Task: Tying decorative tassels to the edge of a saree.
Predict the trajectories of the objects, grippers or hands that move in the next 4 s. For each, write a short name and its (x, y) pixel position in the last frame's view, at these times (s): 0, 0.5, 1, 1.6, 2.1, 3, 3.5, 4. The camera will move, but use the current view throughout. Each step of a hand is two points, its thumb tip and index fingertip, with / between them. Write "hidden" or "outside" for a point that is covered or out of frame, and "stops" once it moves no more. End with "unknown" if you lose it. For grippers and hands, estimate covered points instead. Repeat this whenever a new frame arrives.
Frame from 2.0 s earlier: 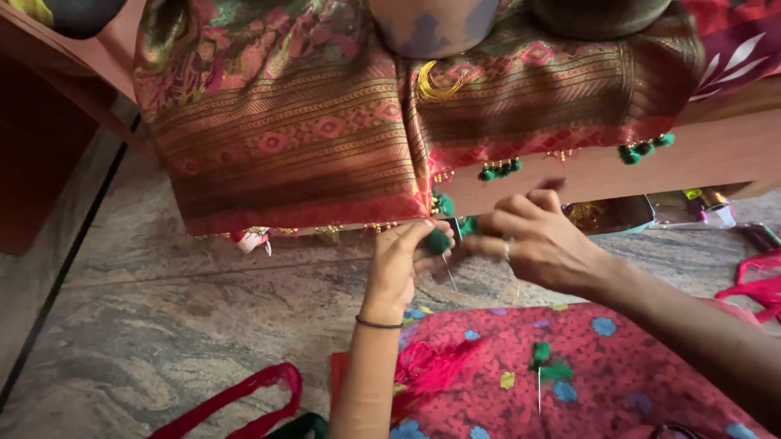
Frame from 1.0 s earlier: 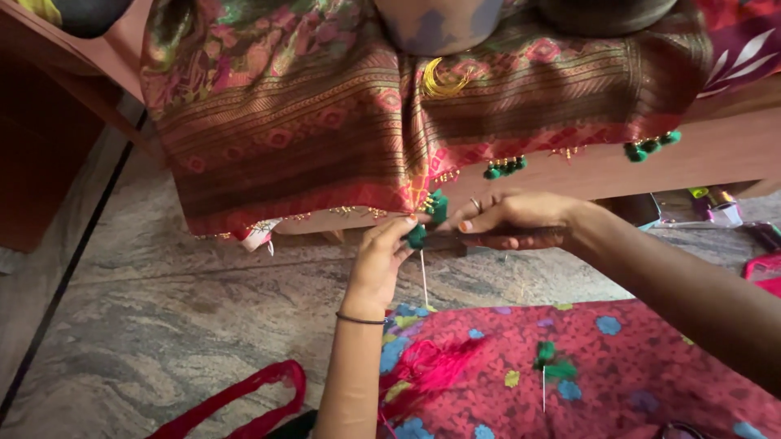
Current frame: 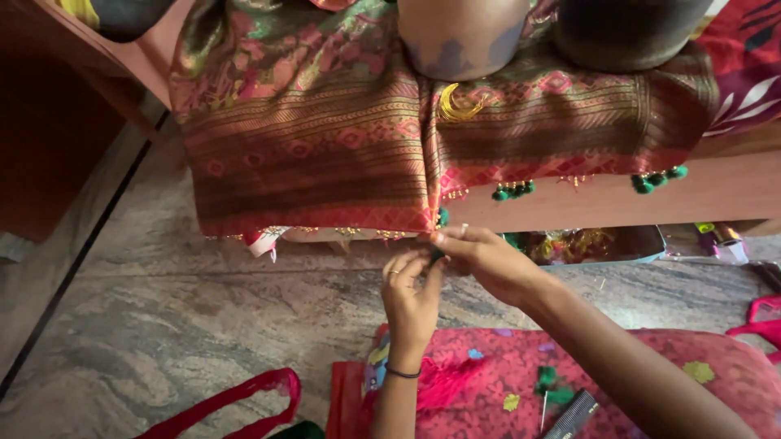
green thread tassel: (436, 252) (442, 247) (435, 247) (433, 238) (432, 231) (440, 233) (436, 228) (447, 229)
left hand: (438, 263)/(436, 255) (439, 243)/(455, 242) (432, 253)/(421, 238) (443, 244)/(456, 248) (437, 239)/(446, 237) (444, 237)/(449, 232) (443, 236)/(448, 233) (451, 238)/(455, 232)
right hand: (442, 239)/(431, 242) (442, 258)/(428, 262) (441, 235)/(431, 241) (448, 259)/(433, 262) (466, 130)/(457, 117) unknown

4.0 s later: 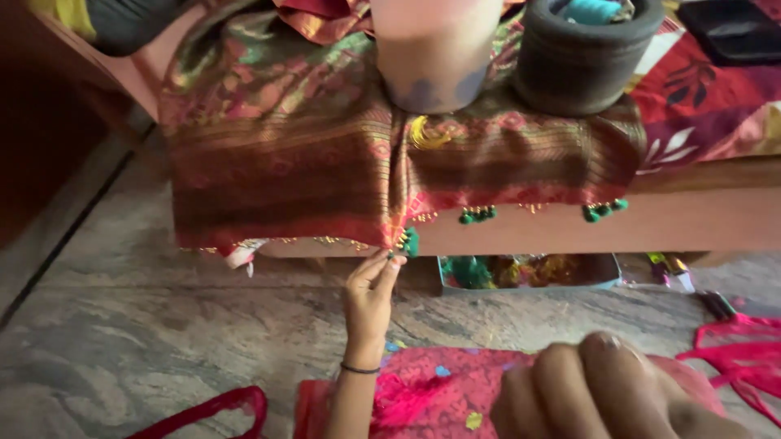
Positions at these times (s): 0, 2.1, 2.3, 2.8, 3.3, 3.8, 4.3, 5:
green thread tassel: (393, 254) (393, 258) (396, 256) (397, 260) (385, 263) (372, 265) (380, 260) (371, 269)
thin gold thread strand: hidden hidden hidden (468, 323) hidden hidden hidden (352, 265)
left hand: (396, 262)/(401, 256) (396, 261)/(402, 262) (397, 262)/(408, 263) (397, 268)/(407, 269) (382, 274)/(387, 272) (374, 272)/(373, 269) (381, 272)/(384, 272) (373, 274)/(381, 276)

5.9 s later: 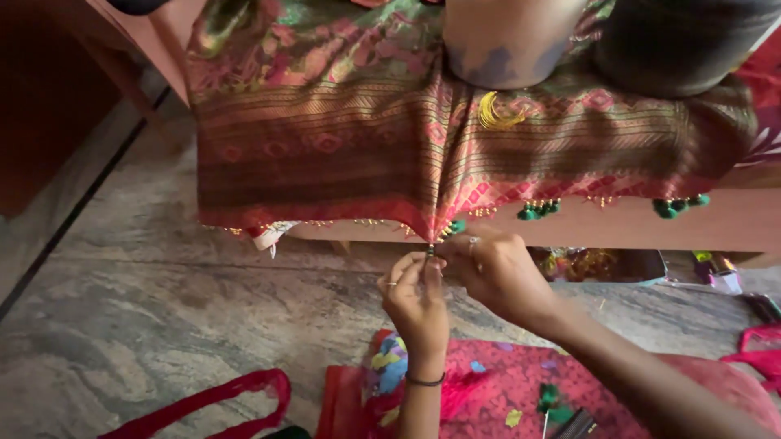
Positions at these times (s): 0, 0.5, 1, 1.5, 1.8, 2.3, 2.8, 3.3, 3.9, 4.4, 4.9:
green thread tassel: (431, 251) (441, 252) (450, 253) (457, 248) (455, 246) (462, 247) stops
thin gold thread strand: hidden hidden hidden (432, 280) (430, 286) (449, 278) (470, 269) (469, 277) (459, 259) (461, 274) (465, 242)
left hand: (433, 264)/(433, 259) (438, 264)/(451, 265) (445, 262)/(439, 250) (451, 258)/(447, 265) (453, 258)/(450, 265) (466, 261)/(460, 259) (459, 254)/(461, 241) (464, 259)/(465, 253) (451, 252)/(454, 254) (440, 246)/(441, 253) (461, 246)/(458, 241)
right hand: (445, 270)/(436, 252) (444, 266)/(440, 262) (462, 280)/(447, 265) (471, 245)/(471, 245) (465, 250)/(466, 245) (469, 247)/(465, 254) (475, 244)/(468, 248) (475, 253)/(474, 253) (470, 263)/(468, 251) (471, 261)/(475, 260) (473, 239)/(473, 225)

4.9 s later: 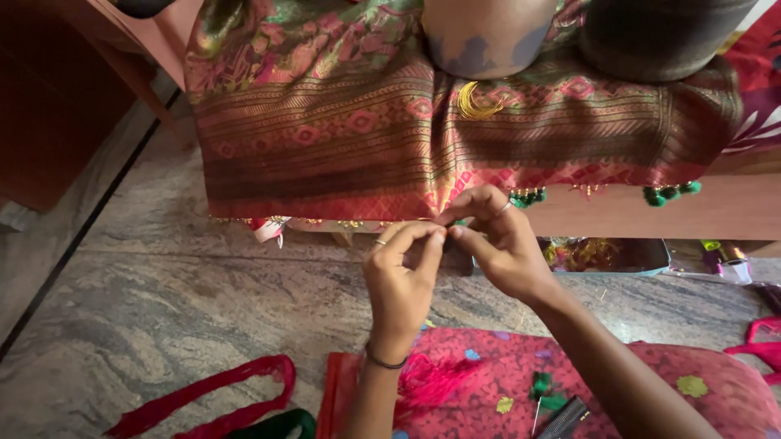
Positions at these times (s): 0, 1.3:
left hand: (441, 234)/(439, 228) (418, 221)/(415, 224)

